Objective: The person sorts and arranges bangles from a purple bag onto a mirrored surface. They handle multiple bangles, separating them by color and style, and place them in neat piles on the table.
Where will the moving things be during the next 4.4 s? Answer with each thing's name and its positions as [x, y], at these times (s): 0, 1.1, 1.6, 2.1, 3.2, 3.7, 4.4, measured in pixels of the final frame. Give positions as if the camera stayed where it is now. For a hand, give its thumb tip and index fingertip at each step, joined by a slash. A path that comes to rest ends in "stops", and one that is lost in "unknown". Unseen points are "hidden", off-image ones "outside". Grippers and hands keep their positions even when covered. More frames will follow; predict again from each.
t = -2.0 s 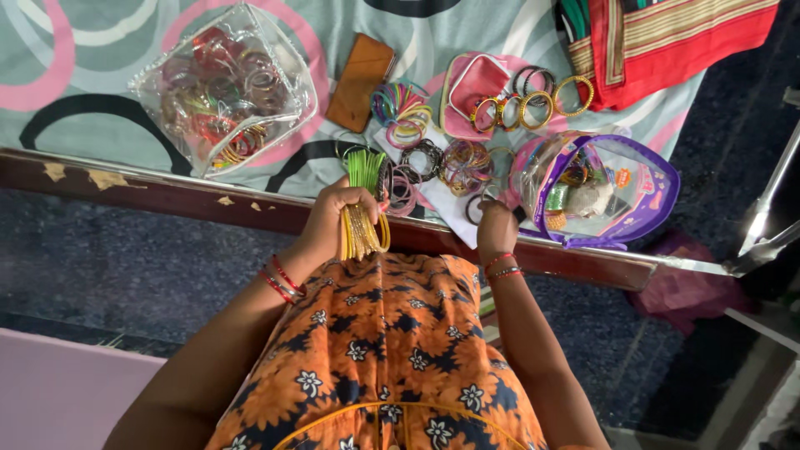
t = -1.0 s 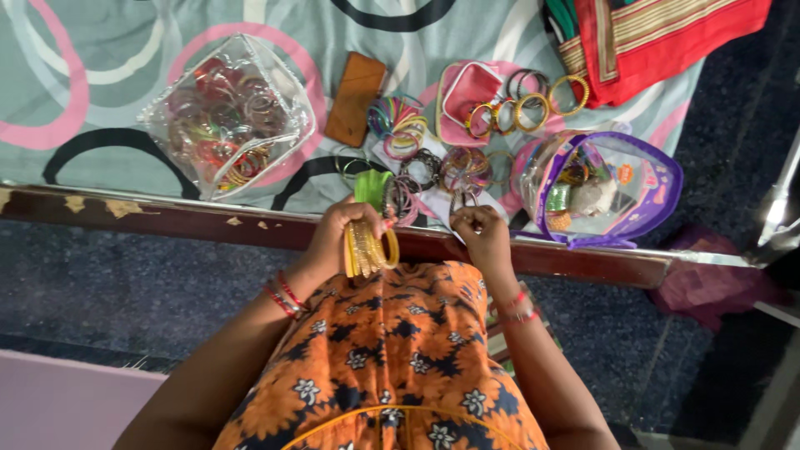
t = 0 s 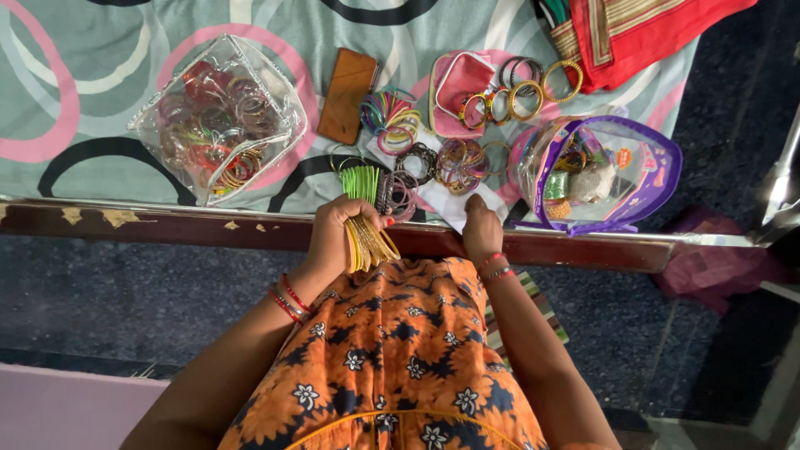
stack of green and gold bangles: [365, 219] [373, 185] [348, 166] [349, 166] [362, 171] [362, 163] [438, 194]
plain dark bangles: [475, 205] [423, 144] [457, 42] [403, 23] stops
black patterned bangles: [416, 164] [416, 164] [416, 164] [416, 164] [481, 23] [438, 47] [438, 47]
yellow bangles: [352, 247] [363, 211] [347, 195] [346, 193] [359, 200] [360, 192] [418, 225]
left hand: [371, 215]/[373, 228] [375, 181]/[379, 191] [348, 156]/[355, 163] [359, 164]/[358, 168] [345, 161]/[361, 167] [362, 158]/[370, 169] [445, 181]/[469, 152]
right hand: [475, 214]/[470, 208] [424, 166]/[425, 170] [466, 68]/[463, 57] [467, 124]/[473, 109] [494, 32]/[492, 40] [482, 9]/[484, 13] [458, 198]/[460, 167]

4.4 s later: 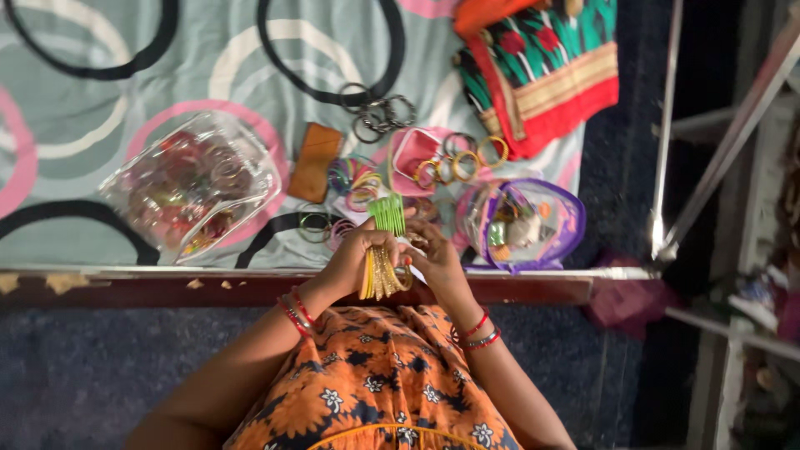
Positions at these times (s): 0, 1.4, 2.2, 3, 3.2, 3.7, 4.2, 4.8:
stack of green and gold bangles: [385, 247] [373, 257] [370, 255] [444, 267] [447, 280] [477, 292] [465, 287] [421, 264]
yellow bangles: [368, 275] [346, 270] [348, 260] [315, 224] [333, 215] [348, 153] [345, 134] [345, 134]
left hand: [390, 235]/[410, 211] [367, 240]/[369, 251] [371, 246]/[368, 236] [327, 245]/[318, 237] [336, 217]/[331, 218] [350, 165]/[348, 171] [380, 199]/[385, 185] [427, 279]/[421, 244]
right hand: [403, 251]/[404, 224] [410, 258]/[408, 243] [359, 279]/[369, 245] [460, 271]/[456, 263] [459, 284]/[453, 276] [482, 306]/[479, 292] [452, 300]/[459, 281] [395, 299]/[417, 277]

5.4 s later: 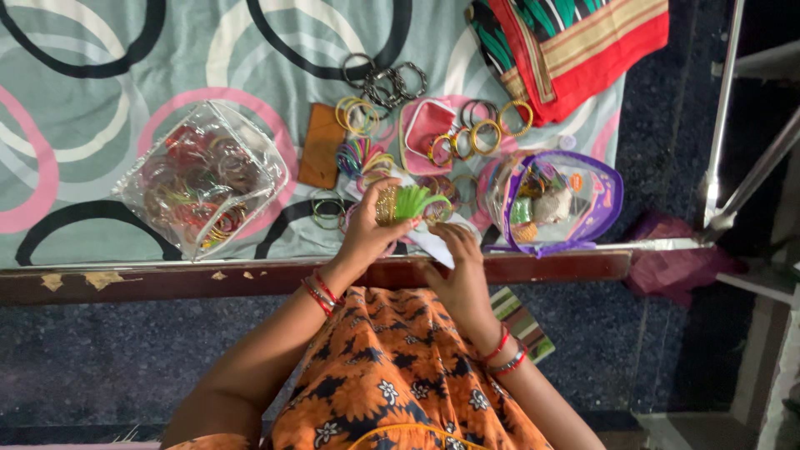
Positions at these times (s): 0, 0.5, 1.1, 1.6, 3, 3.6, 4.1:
stack of green and gold bangles: [405, 204] [302, 87] [307, 72] [313, 72] [338, 98] stops
bunch of blue and multicolored bangles: hidden hidden hidden hidden [519, 188] [542, 192] [554, 239]
left hand: [411, 223]/[401, 184] [318, 108]/[307, 78] [321, 99]/[295, 43] [314, 106]/[285, 52] [509, 244]/[502, 205] [511, 238]/[509, 196] [553, 238]/[550, 191]
right hand: [423, 265]/[433, 229] [430, 262]/[434, 239] [437, 252]/[437, 231] [433, 246]/[437, 228] [532, 196]/[539, 172] [556, 218]/[563, 196] [568, 247]/[554, 224]

